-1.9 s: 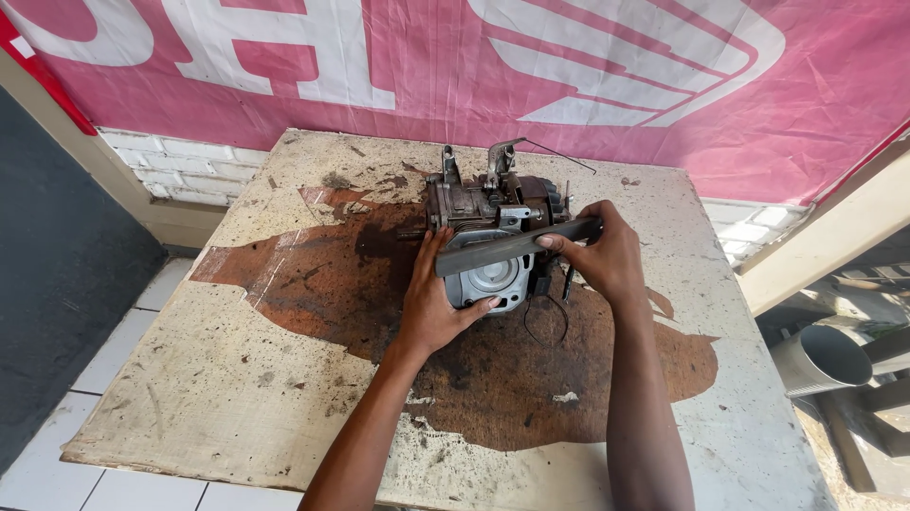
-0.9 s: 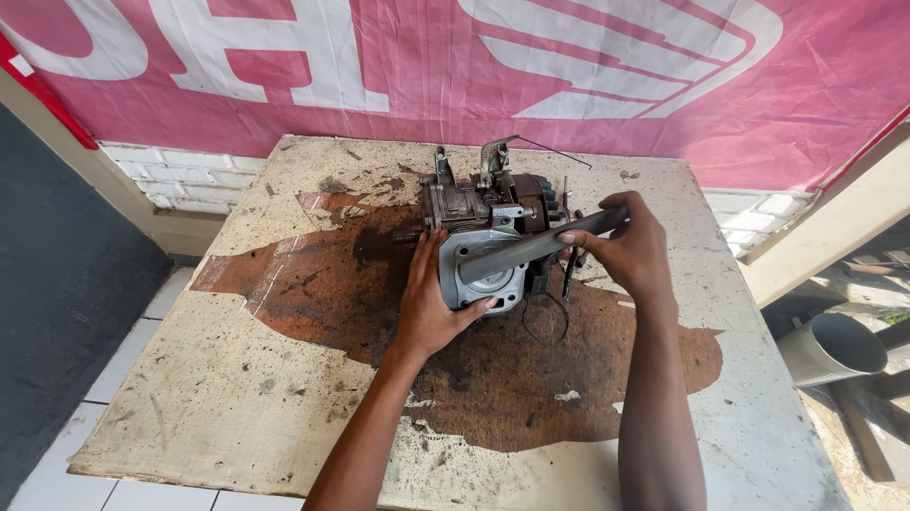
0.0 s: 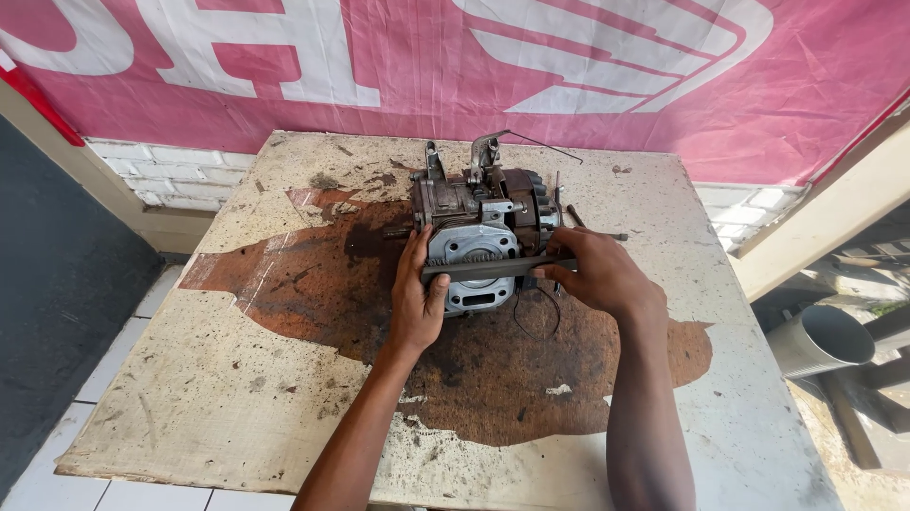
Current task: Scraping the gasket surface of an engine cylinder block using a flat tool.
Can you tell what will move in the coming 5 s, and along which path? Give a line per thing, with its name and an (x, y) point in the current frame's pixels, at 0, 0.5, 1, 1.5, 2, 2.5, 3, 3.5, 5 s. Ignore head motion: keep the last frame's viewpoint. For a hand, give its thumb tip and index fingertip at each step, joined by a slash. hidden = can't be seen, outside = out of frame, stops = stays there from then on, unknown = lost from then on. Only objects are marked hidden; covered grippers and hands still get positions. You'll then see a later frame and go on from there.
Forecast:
flat dark gray scraping bar: (500, 267) (526, 256) (520, 257) (517, 270) (526, 244) (523, 247) (512, 247) (504, 241) (500, 241)
left hand: (444, 266)/(430, 226) (468, 283)/(426, 231) (482, 292)/(431, 234) (480, 290)/(430, 235) (477, 288)/(432, 237) (478, 288)/(433, 238) (478, 287)/(433, 238) (477, 286)/(433, 237) (470, 277)/(429, 236)
right hand: (543, 275)/(550, 261) (546, 272)/(538, 261) (500, 298)/(528, 256) (496, 309)/(526, 267) (504, 286)/(537, 244) (508, 296)/(535, 247) (511, 299)/(525, 258) (510, 293)/(520, 251) (514, 288)/(515, 248)

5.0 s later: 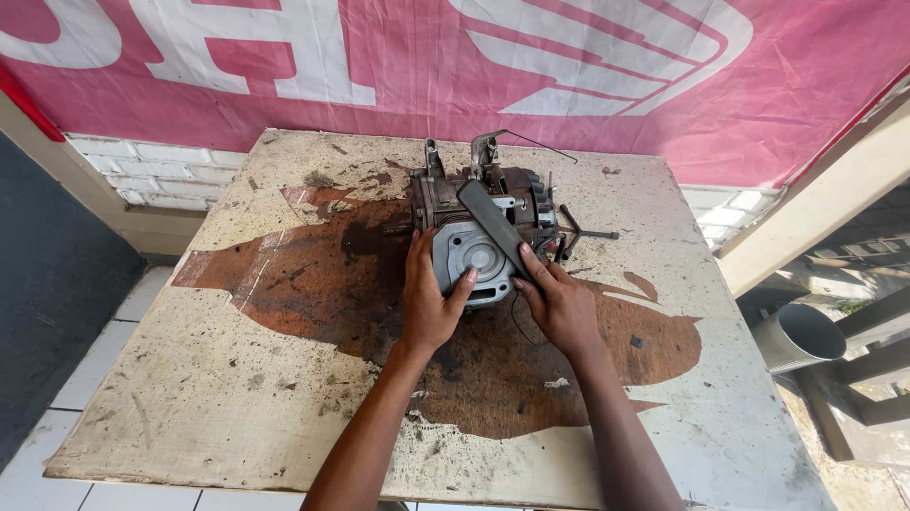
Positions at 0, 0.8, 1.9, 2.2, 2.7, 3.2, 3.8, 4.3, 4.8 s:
flat dark gray scraping bar: (505, 236) (508, 242) (502, 243) (494, 235) (500, 214) (479, 219) (485, 231) stops
left hand: (476, 270)/(436, 230) (471, 269)/(434, 229) (474, 277)/(463, 256) (522, 287)/(474, 261) (456, 237)/(451, 203) (446, 187)/(429, 164) (465, 199)/(446, 152) (481, 203)/(431, 133) (507, 256)/(510, 227)
right hand: (518, 282)/(519, 242) (525, 289)/(525, 247) (523, 291)/(548, 250) (515, 316)/(526, 299) (496, 308)/(504, 281) (533, 284)/(538, 269) (548, 291)/(556, 258) (526, 288)/(539, 260) (530, 281)/(550, 263)

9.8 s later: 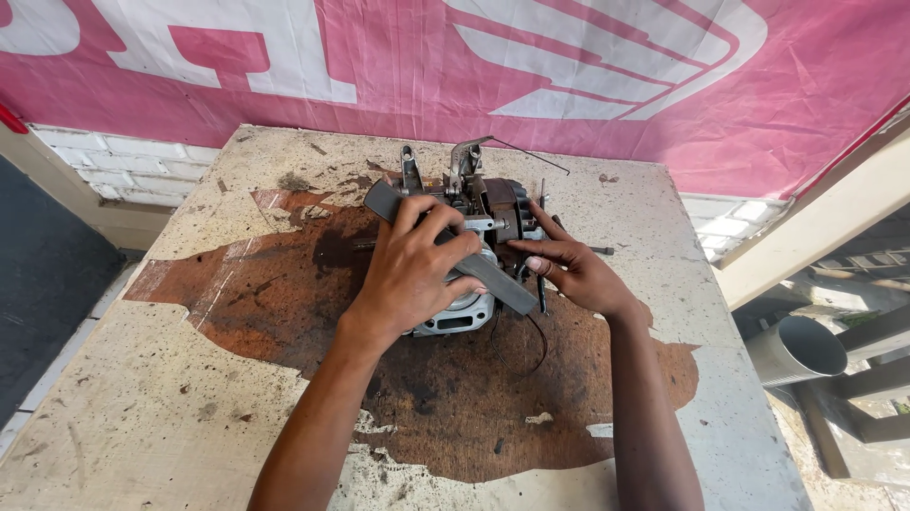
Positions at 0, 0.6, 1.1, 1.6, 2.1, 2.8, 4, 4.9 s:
flat dark gray scraping bar: (452, 248) (469, 255) (484, 261) (481, 253) (471, 249) (467, 250) (462, 251) (516, 200)
left hand: (477, 279)/(480, 251) (488, 285)/(489, 256) (499, 287)/(501, 260) (499, 281)/(499, 254) (493, 278)/(492, 249) (491, 277)/(490, 249) (473, 282)/(477, 248) (448, 252)/(415, 192)
right hand: (528, 263)/(507, 242) (527, 263)/(507, 242) (525, 260)/(507, 238) (524, 256)/(509, 237) (523, 259)/(508, 239) (524, 258)/(511, 238) (527, 258)/(517, 234) (522, 276)/(533, 225)

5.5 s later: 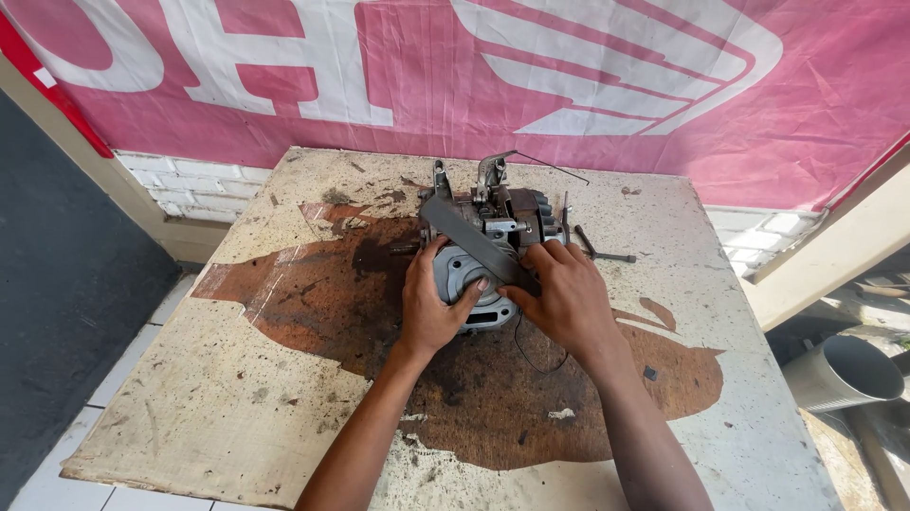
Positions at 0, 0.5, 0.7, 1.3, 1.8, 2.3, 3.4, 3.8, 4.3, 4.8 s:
right hand: (509, 292)/(528, 267) (506, 289)/(521, 260) (504, 289)/(522, 262) (510, 278)/(524, 267) (502, 287)/(515, 280) (496, 295)/(509, 277) (495, 292)/(502, 276) (497, 297)/(507, 277) (502, 300)/(516, 280) (503, 297)/(516, 280)

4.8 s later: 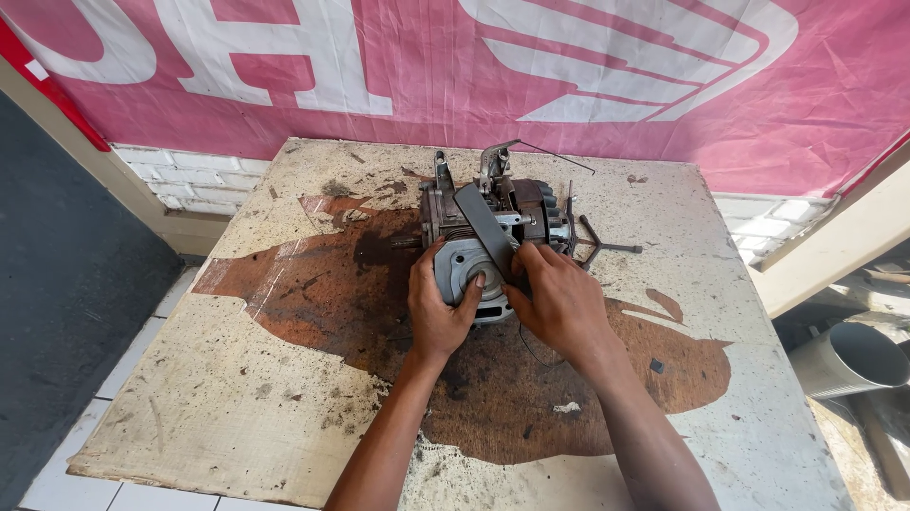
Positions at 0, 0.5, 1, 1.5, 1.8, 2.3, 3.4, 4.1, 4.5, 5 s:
flat dark gray scraping bar: (498, 244) (494, 232) (501, 237) (509, 242) (547, 221) (490, 239) (504, 231) (498, 231) (486, 237) (490, 238)
right hand: (508, 290)/(522, 272) (508, 279)/(514, 263) (516, 282)/(524, 266) (524, 290)/(531, 272) (545, 271)/(560, 249) (511, 280)/(516, 265) (518, 275)/(524, 264) (511, 273)/(517, 263) stops

